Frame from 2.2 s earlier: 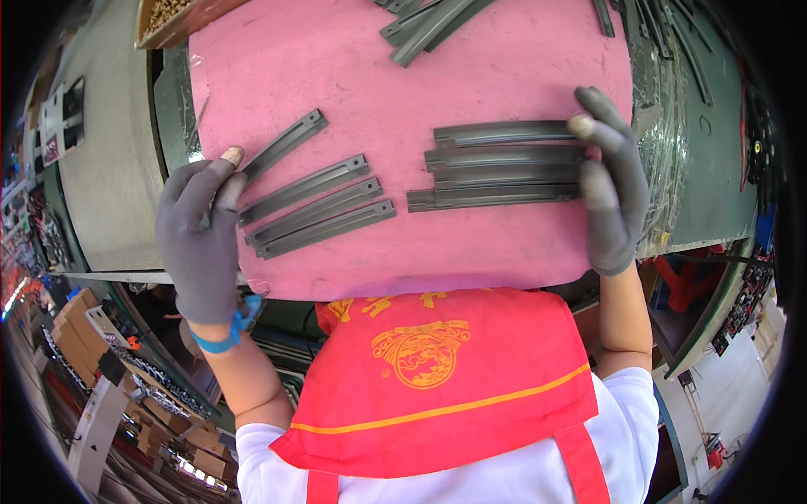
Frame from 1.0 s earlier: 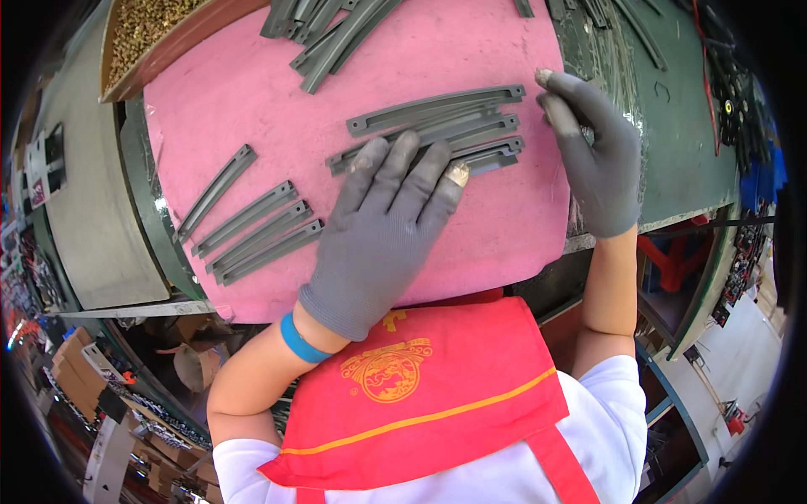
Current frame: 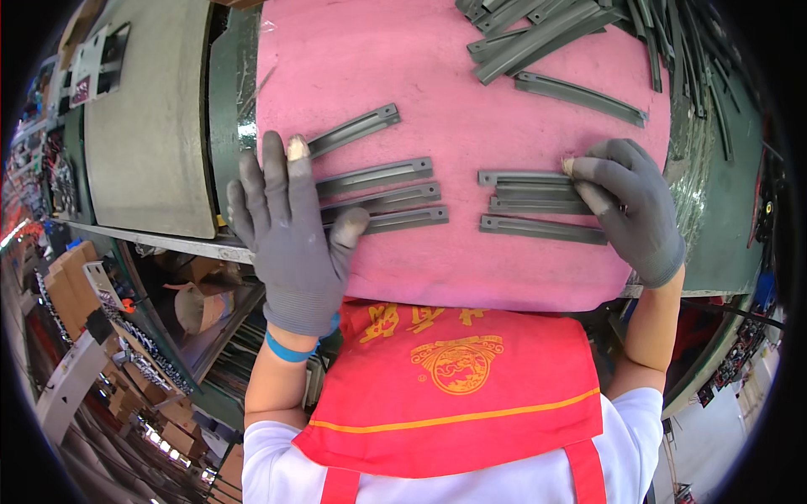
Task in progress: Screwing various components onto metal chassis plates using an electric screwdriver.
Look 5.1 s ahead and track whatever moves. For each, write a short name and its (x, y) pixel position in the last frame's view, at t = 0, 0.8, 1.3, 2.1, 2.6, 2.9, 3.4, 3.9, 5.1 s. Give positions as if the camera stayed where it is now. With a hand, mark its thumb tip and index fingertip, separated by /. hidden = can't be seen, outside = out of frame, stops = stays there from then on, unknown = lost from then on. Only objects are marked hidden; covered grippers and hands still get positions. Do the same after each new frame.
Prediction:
gray perforated chassis plate with two brass terminals: hidden hidden hidden (445, 83) (336, 159) (348, 159) stops
gray perforated chassis plate with two brass terminals: hidden hidden hidden (621, 270) (550, 197) (546, 189) stops
left hand: (365, 202)/(296, 137) (387, 218)/(340, 157) (390, 213)/(342, 150) (301, 190)/(310, 138) (261, 213)/(250, 172) (266, 98)/(246, 48) outside outside outside

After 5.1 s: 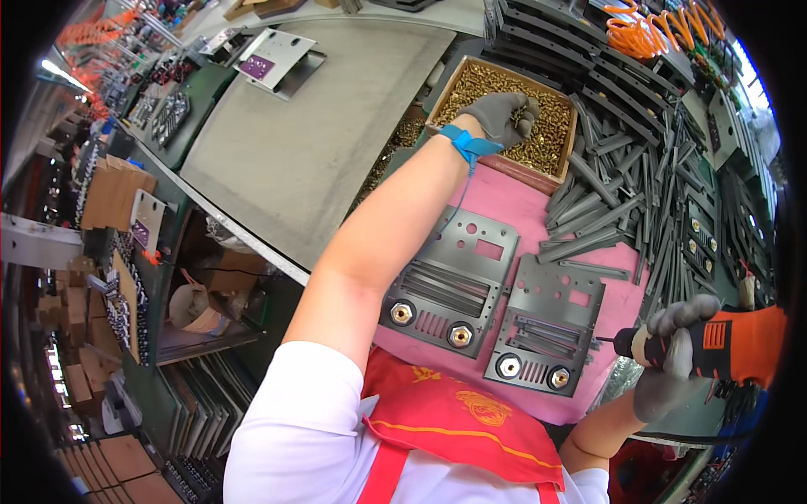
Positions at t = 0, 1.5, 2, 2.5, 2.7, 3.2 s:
gray perforated chassis plate with two brass terminals: (549, 324) (549, 324) (546, 332) (547, 326) (551, 327) (547, 341)
orange and black electric screwdriver: (697, 346) (665, 378) (669, 368) (670, 360) (670, 361) (703, 383)
bunch of gray metal slats: (547, 338) (547, 338) (547, 338) (565, 344) (570, 345) (541, 352)
left hand: (520, 96)/(529, 99) (541, 362)/(530, 374) (511, 406)/(519, 395) (547, 356)/(549, 344) (556, 356)/(558, 342) (516, 413)/(529, 404)
right hand: (677, 332)/(687, 314) (679, 409)/(684, 386) (694, 404)/(699, 387) (687, 404)/(696, 386) (686, 408)/(695, 391) (701, 472)/(710, 458)

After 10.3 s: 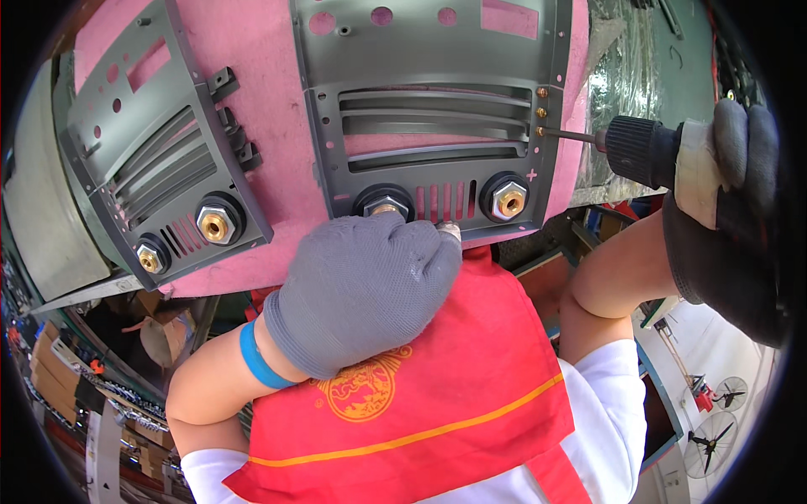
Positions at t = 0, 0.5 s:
gray perforated chassis plate with two brass terminals: (435, 101) (535, 116)
left hand: (412, 271)/(455, 230) (515, 262)/(533, 232)

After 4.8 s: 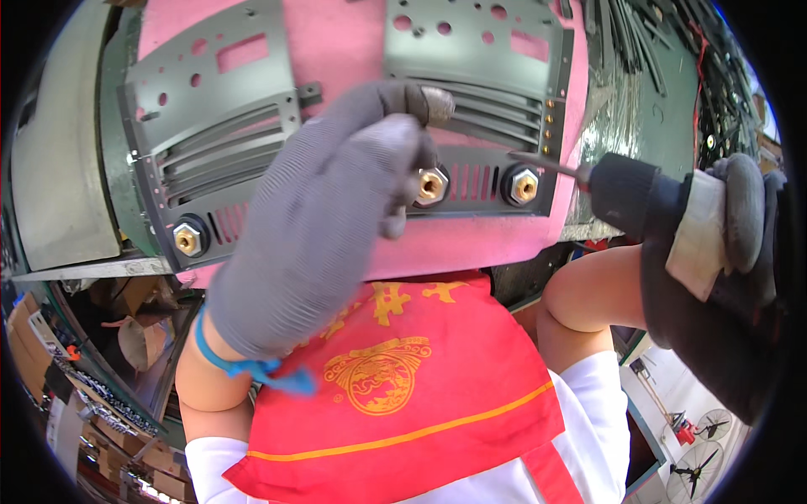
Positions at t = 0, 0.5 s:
left hand: (412, 127)/(440, 108) (153, 114)/(236, 151)

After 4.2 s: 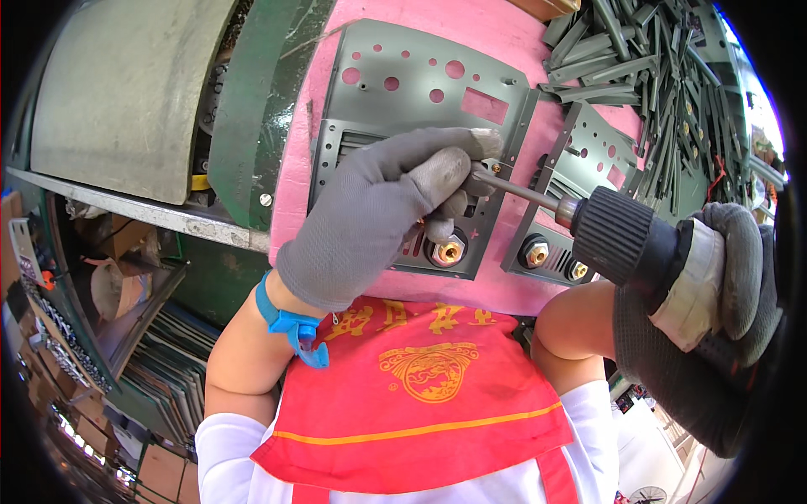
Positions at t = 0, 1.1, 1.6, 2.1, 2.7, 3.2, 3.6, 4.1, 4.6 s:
gray perforated chassis plate with two brass terminals: (416, 139) (416, 139) (411, 154) (404, 156) (411, 162) (412, 144) stops
orange and black electric screwdriver: hidden (690, 275) (651, 218) (631, 198) (609, 208) (670, 241) (673, 274) (680, 262) (676, 263)
handful of brass screws: hidden hidden hidden hidden hidden (383, 222) (426, 210) hidden hidden
left hand: (454, 137)/(485, 155) (452, 125)/(496, 179) (370, 285)/(389, 260) (366, 284)/(386, 257) (365, 291)/(385, 265) (430, 239)/(440, 202) (450, 141)/(483, 167) (446, 108)/(490, 175) (451, 170)/(456, 161)

